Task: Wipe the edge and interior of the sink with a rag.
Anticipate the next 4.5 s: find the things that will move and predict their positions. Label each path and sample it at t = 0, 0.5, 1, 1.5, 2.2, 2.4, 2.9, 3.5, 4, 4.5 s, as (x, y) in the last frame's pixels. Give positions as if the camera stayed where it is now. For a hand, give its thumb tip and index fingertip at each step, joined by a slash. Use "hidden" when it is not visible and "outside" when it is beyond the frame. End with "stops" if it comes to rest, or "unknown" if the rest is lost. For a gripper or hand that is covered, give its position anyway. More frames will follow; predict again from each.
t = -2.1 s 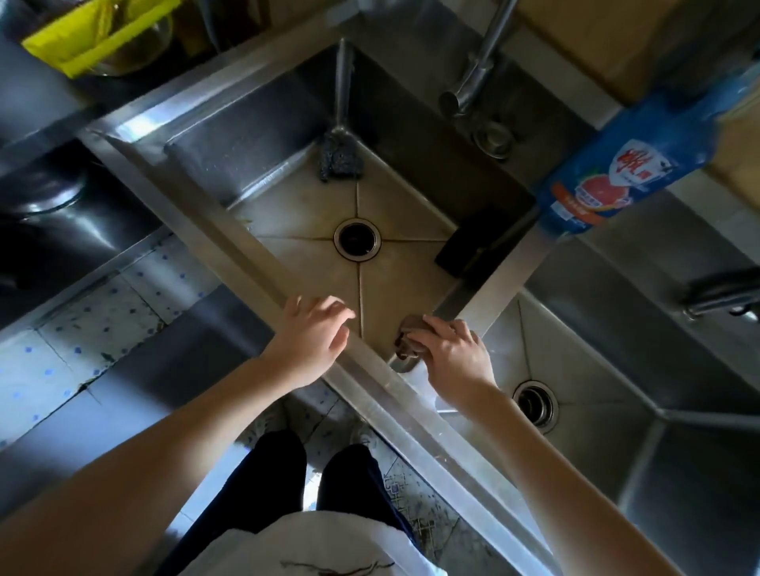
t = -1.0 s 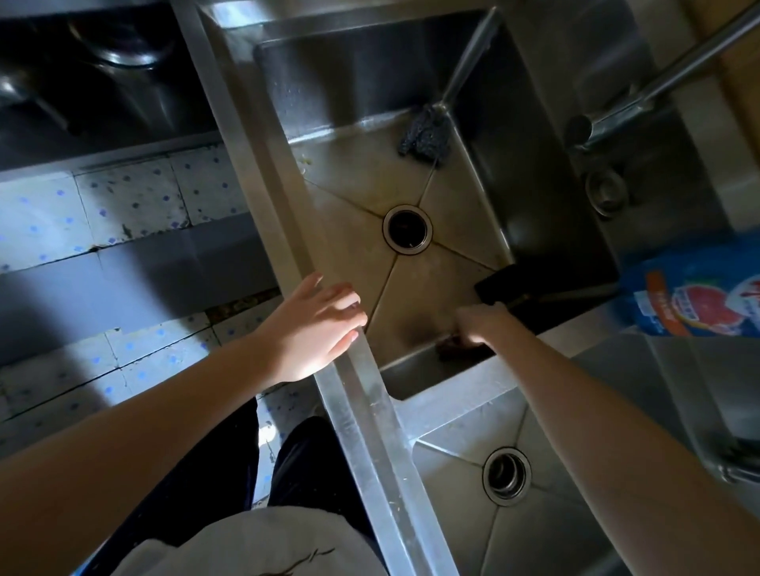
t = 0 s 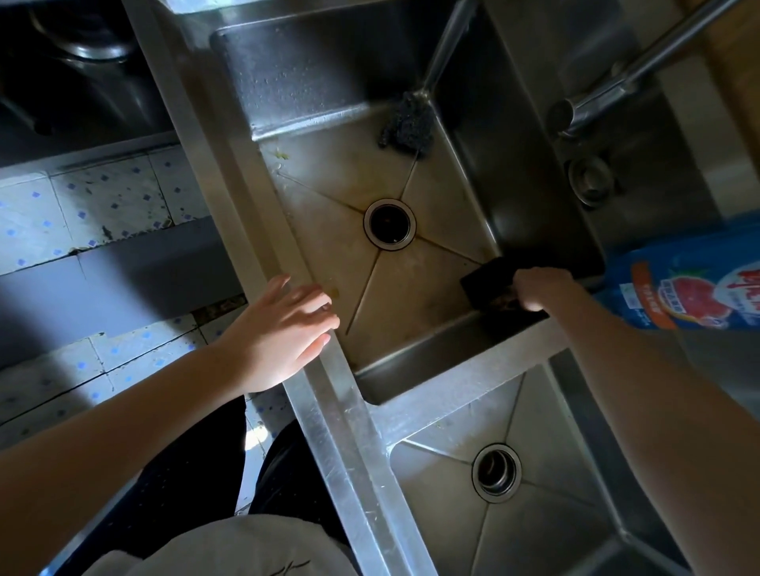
brown cleaning rag: (506, 302) (387, 367) (509, 311) (392, 362) (453, 337) (388, 367) (378, 378) (322, 269) (352, 340) (275, 166)
left hand: (323, 329)/(322, 324) (351, 359)/(348, 354) (360, 364)/(341, 375) (361, 361)/(346, 371) (332, 330)/(329, 325) (320, 311)/(322, 304) (280, 276)/(290, 269) (262, 223)/(271, 221) (259, 180)/(272, 183) (206, 90)/(222, 100)
right hand: (526, 296)/(522, 296) (415, 352)/(407, 361) (525, 297)/(524, 293) (419, 354)/(407, 360) (463, 327)/(459, 327) (411, 354)/(406, 357) (377, 363)/(365, 369) (320, 283)/(315, 266) (349, 347)/(342, 328) (277, 174)/(268, 163)

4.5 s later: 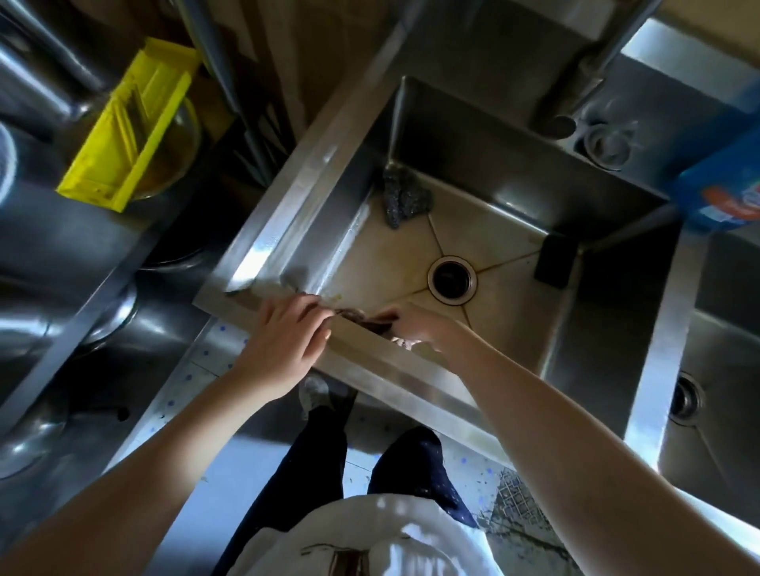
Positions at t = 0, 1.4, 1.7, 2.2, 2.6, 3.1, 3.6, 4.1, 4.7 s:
brown cleaning rag: (378, 325) (352, 312) (350, 312) (500, 389) (493, 386) (367, 321) (318, 294) (332, 237) (347, 216)
left hand: (326, 330)/(326, 320) (320, 330)/(319, 325) (318, 330)/(317, 324) (386, 352)/(373, 346) (367, 349)/(357, 339) (287, 302)/(288, 291) (270, 237)/(278, 225) (279, 210)/(287, 198) (316, 186)/(325, 170)
right hand: (387, 332)/(368, 327) (366, 317)/(337, 315) (364, 320)/(340, 318) (520, 399)/(490, 392) (500, 386)/(469, 383) (368, 328)/(357, 330) (320, 284)/(315, 284) (336, 238)/(335, 230) (339, 230)/(339, 218)

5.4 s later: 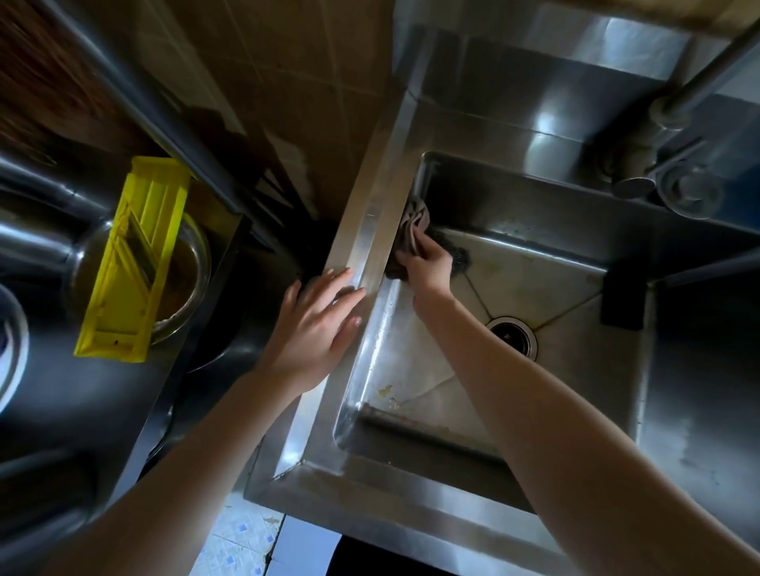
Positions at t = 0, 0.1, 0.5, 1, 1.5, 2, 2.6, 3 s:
brown cleaning rag: (410, 235) (406, 250) (369, 373) (411, 234) (366, 375) (403, 256) (361, 394) (385, 303)
left hand: (355, 314)/(360, 292) (355, 315)/(360, 293) (354, 316)/(359, 296) (367, 290)/(373, 275) (363, 287)/(374, 275) (335, 313)/(342, 300) (333, 336)/(341, 316) (358, 295)/(363, 281)
right hand: (398, 262)/(409, 233) (394, 273)/(404, 246) (362, 393)/(367, 364) (401, 254)/(409, 227) (360, 405)/(355, 377) (391, 272)/(396, 245) (355, 410)/(356, 388) (384, 306)/(381, 296)

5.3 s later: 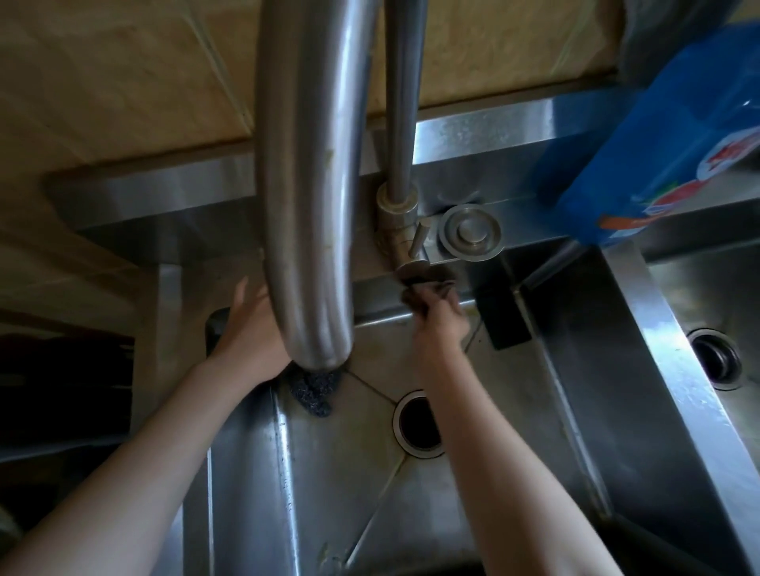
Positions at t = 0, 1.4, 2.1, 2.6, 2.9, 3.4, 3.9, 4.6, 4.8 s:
brown cleaning rag: (427, 292) (474, 288) (400, 306) (346, 319) (319, 330) (430, 322) (373, 333) (411, 330) (392, 342)
left hand: (309, 311)/(323, 291) (233, 339)/(238, 323) (241, 326)/(266, 285) (243, 326)/(266, 291) (242, 327)/(261, 305) (246, 327)/(268, 286) stops
right hand: (413, 296)/(428, 287) (447, 288)/(468, 280) (439, 293)/(437, 285) (333, 317)/(339, 313) (317, 324)/(316, 317) (419, 344)/(428, 317) (379, 368)/(358, 342) (410, 366)/(397, 340) (412, 378)/(388, 351)

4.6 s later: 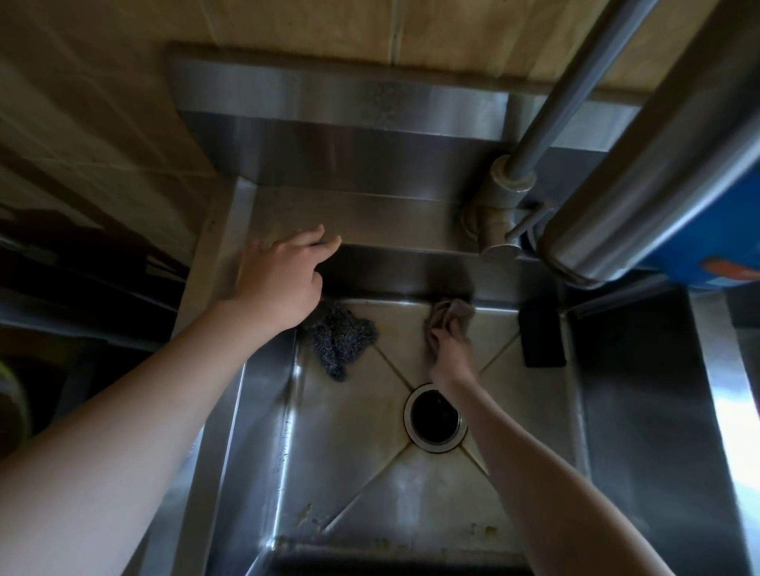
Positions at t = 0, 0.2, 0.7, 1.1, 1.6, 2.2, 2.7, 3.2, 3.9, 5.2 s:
brown cleaning rag: (449, 322) (426, 329) (470, 323) (402, 365) (396, 324) (377, 424) (312, 385) (315, 448) (309, 412) (312, 529)
left hand: (311, 265)/(339, 228) (309, 264)/(339, 228) (308, 265)/(340, 227) (307, 266)/(340, 229) (310, 264)/(340, 225) (310, 263)/(339, 226) (303, 267)/(338, 225) (317, 278)/(337, 228) (240, 425)/(252, 374) (210, 522)/(227, 450)
right hand: (438, 357)/(430, 328) (438, 370)/(420, 336) (457, 360)/(450, 326) (419, 406)/(391, 372) (410, 360)/(389, 320) (392, 462)/(371, 441) (327, 425)/(303, 386) (341, 488)/(307, 463) (330, 456)/(298, 421) (362, 553)/(319, 552)

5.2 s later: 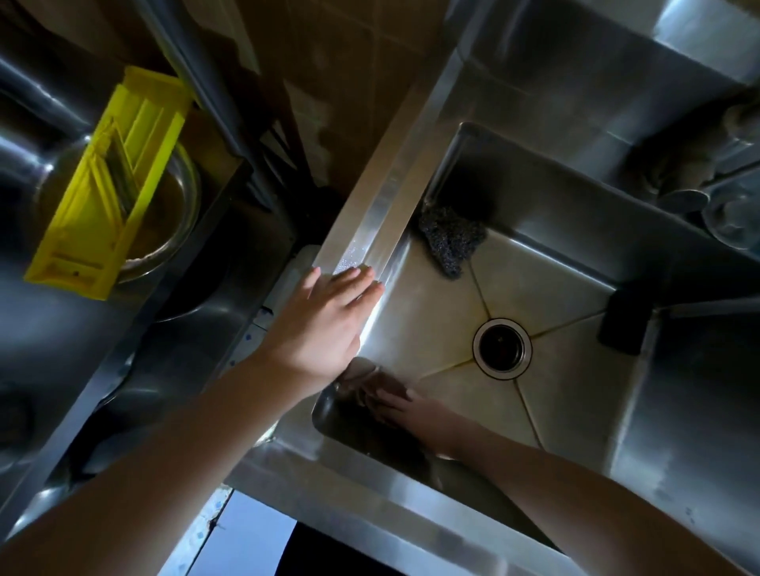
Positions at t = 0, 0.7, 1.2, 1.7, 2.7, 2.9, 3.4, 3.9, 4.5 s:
brown cleaning rag: (369, 390) (367, 394) (421, 364) (416, 304) (460, 343) (495, 323) (530, 267) (510, 314) (507, 271)
left hand: (356, 320)/(381, 274) (355, 318)/(382, 273) (355, 321)/(382, 276) (350, 322)/(378, 279) (387, 285)/(411, 239) (421, 256)/(445, 214) (519, 188)/(546, 136) (526, 189)/(546, 140) (528, 186)/(547, 139)
right hand: (405, 423)/(371, 408) (386, 419)/(364, 405) (435, 392)/(409, 359) (413, 333)/(412, 293) (479, 363)/(468, 332) (501, 343)/(493, 312) (549, 284)/(529, 256) (534, 335)/(509, 308) (519, 286)/(505, 259)

